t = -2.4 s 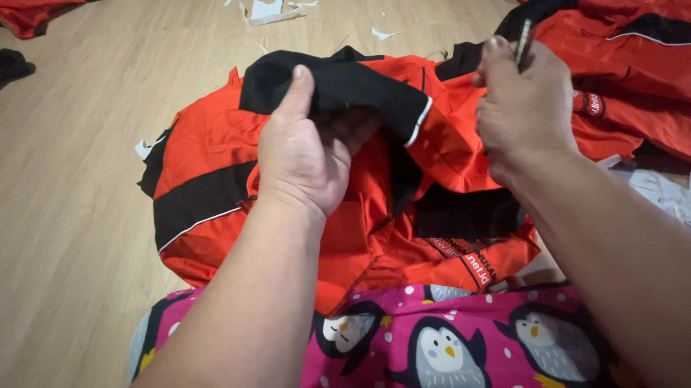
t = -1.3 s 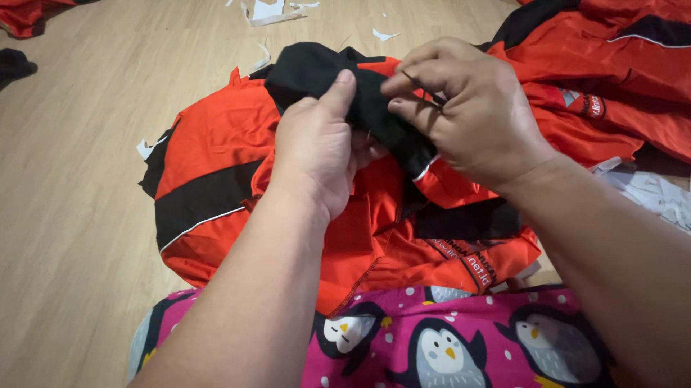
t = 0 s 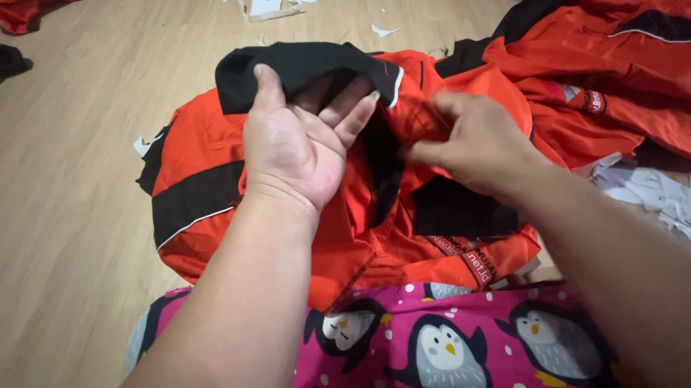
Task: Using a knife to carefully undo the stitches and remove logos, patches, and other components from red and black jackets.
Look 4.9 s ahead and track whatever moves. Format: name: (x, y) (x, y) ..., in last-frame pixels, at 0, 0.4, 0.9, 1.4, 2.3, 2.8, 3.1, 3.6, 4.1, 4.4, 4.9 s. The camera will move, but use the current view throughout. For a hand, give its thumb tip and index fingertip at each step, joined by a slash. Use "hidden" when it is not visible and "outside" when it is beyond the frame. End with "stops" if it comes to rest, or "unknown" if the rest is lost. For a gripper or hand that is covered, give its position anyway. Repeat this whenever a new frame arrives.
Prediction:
red and black jacket: (405, 172) (419, 152) (402, 186) (390, 178) (407, 211) (425, 223) (428, 226) (442, 253) (427, 251) (414, 241) (417, 253)
black thread snips: hidden (467, 72) (455, 149) (447, 202) (448, 174) (449, 157) (488, 116) (447, 217) (451, 248) (481, 209) (465, 200)
left hand: (257, 67)/(323, 67) (400, 66)/(403, 79) (372, 73)/(386, 114) (333, 74)/(316, 119) (382, 318)/(376, 287) (387, 219)/(394, 139) (369, 233)/(377, 231) (439, 209)/(410, 190) (375, 159)/(360, 171) (284, 206)/(292, 135) (326, 207)/(335, 188)
right hand: (405, 153)/(411, 132) (421, 67)/(433, 80) (380, 159)/(369, 155) (436, 247)/(448, 243) (437, 154)/(434, 122) (421, 189)/(410, 173) (458, 132)/(460, 122) (431, 242)/(415, 228) (442, 266)/(417, 263) (474, 222)/(470, 209) (436, 229)/(427, 214)

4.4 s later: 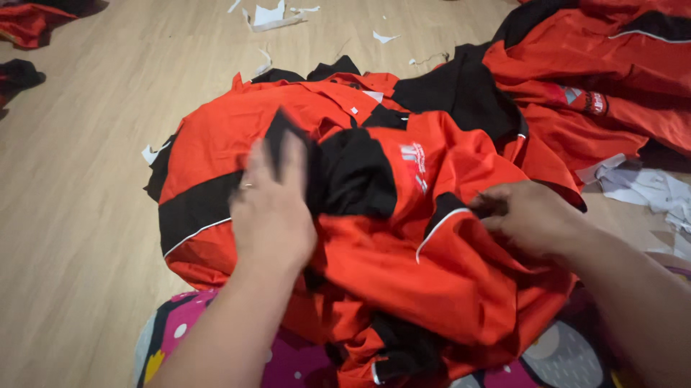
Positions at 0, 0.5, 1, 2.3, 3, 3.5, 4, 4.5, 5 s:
red and black jacket: (416, 242) (418, 254) (431, 261) (430, 249) (419, 271) (423, 246) (417, 252) (423, 252) (423, 254)
black thread snips: (483, 210) (466, 201) (444, 188) (470, 160) (441, 183) (440, 167) (436, 151) (435, 160) (442, 151)
left hand: (286, 208)/(293, 139) (328, 209)/(336, 191) (395, 184)/(414, 193) (409, 111)/(339, 112) (402, 177)/(406, 189) (340, 96)/(352, 112) (383, 163)/(372, 153) (405, 151)/(395, 137) (408, 148)/(397, 135)
right hand: (475, 223)/(472, 210) (437, 230)/(428, 215) (413, 201)/(421, 213) (456, 176)/(449, 163) (408, 195)/(408, 188) (444, 172)/(421, 144) (430, 181)/(432, 118) (441, 185)/(442, 141) (446, 171)/(437, 132)

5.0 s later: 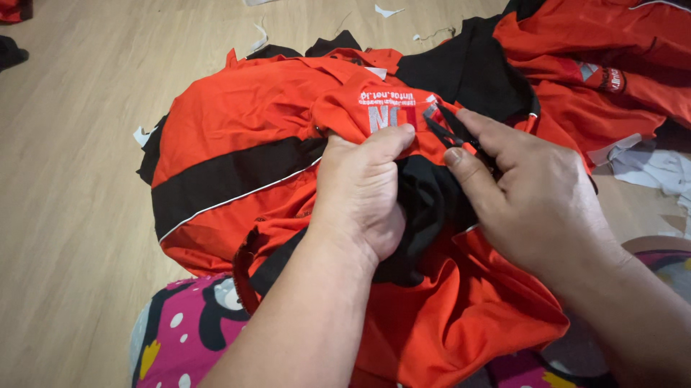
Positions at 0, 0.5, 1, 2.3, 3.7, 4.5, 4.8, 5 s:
black thread snips: (453, 131) (452, 126) (432, 146) (441, 136) (462, 118) (449, 124) (439, 140) (439, 150)
left hand: (417, 127)/(405, 113) (375, 92)/(370, 106) (385, 92)/(378, 105) (400, 111)/(378, 124) (418, 101)/(403, 102) (415, 116)/(386, 114) (398, 109)/(392, 128) (389, 96)/(399, 111)
right hand: (458, 153)/(448, 111) (457, 149)/(464, 121) (437, 166)/(442, 152) (449, 154)/(450, 141) (471, 134)/(476, 124) (460, 144)/(465, 128) (440, 161)/(447, 149) (438, 165)/(446, 155)

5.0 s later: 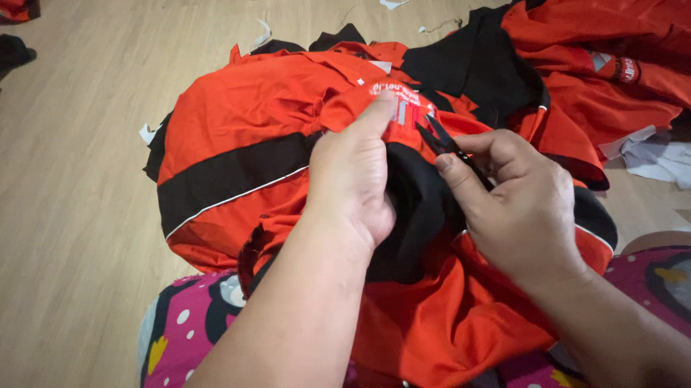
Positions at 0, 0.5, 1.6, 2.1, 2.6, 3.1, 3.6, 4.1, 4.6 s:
red and black jacket: (437, 242) (438, 242) (441, 243) (442, 246) (446, 249) (443, 251) (435, 233) (418, 234) (398, 233)
black thread snips: (446, 144) (453, 125) (437, 135) (444, 123) (444, 114) (471, 134) (505, 110) (487, 158) (505, 147)
left hand: (394, 90)/(404, 105) (386, 101)/(407, 116) (397, 82)/(412, 121) (401, 85)/(387, 147) (415, 83)/(406, 146) (446, 145)/(441, 144) (373, 76)/(372, 111) (334, 112)/(320, 139) (267, 98)/(281, 102)
right hand: (445, 160)/(453, 150) (458, 144)/(467, 138) (448, 158)/(456, 137) (454, 141)/(457, 142) (453, 134)/(458, 125) (459, 143)/(454, 157) (477, 108)/(505, 157) (456, 153)/(471, 178) (487, 183)/(510, 128)

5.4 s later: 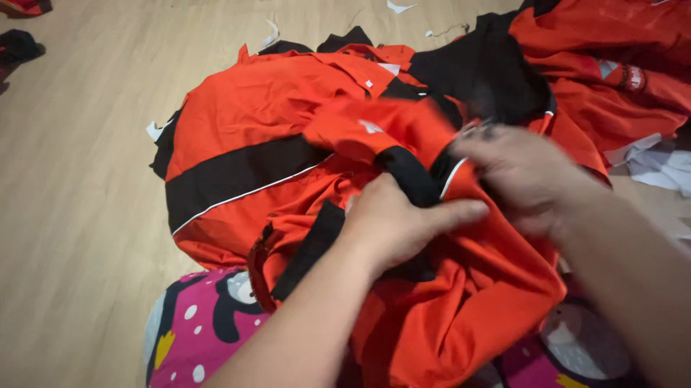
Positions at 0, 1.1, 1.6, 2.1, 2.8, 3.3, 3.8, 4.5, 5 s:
red and black jacket: (432, 253) (392, 197) (381, 193) (379, 214) (383, 215) stops
black thread snips: (483, 124) (520, 127) (565, 107) (400, 108) (401, 92) (451, 76) (408, 98) (395, 123) (383, 108)
left hand: (483, 208)/(435, 201) (307, 48)/(294, 97) (220, 86)/(214, 75) (353, 140)/(304, 93) (354, 120)/(316, 56) (323, 111)/(303, 54) (360, 139)/(373, 108) (359, 139)/(367, 130) (336, 134)/(322, 106)
right hand: (436, 150)/(418, 154) (471, 132)/(490, 126) (521, 124)/(522, 107) (356, 130)/(366, 114) (350, 114)/(359, 107) (401, 88)/(407, 98) (378, 115)/(380, 130) (375, 136)/(379, 146) (396, 120)/(389, 99)

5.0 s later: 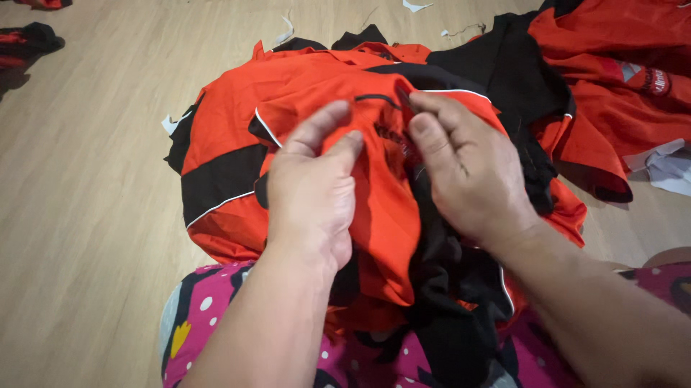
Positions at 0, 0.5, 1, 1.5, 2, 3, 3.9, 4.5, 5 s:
red and black jacket: (405, 216) (401, 215) (399, 213) (397, 212) (400, 209) (399, 213) (393, 212) (402, 213) (426, 221)
black thread snips: (408, 108) (392, 114) (386, 110) (406, 98) (395, 122) (426, 115) (415, 123) (453, 96) (442, 87)
left hand: (360, 133)/(346, 105) (343, 144)/(314, 84) (344, 131)/(286, 88) (323, 132)/(267, 94) (320, 129)/(263, 96) (314, 125)/(311, 111) (309, 94)/(357, 109) (348, 100)/(351, 125) (406, 139)/(371, 166)
right hand: (422, 120)/(413, 99) (403, 134)/(402, 92) (402, 130)/(398, 99) (416, 113)/(409, 93) (408, 137)/(404, 115) (413, 134)/(398, 130) (377, 143)/(372, 119) (417, 107)/(440, 131) (455, 99)/(448, 89)

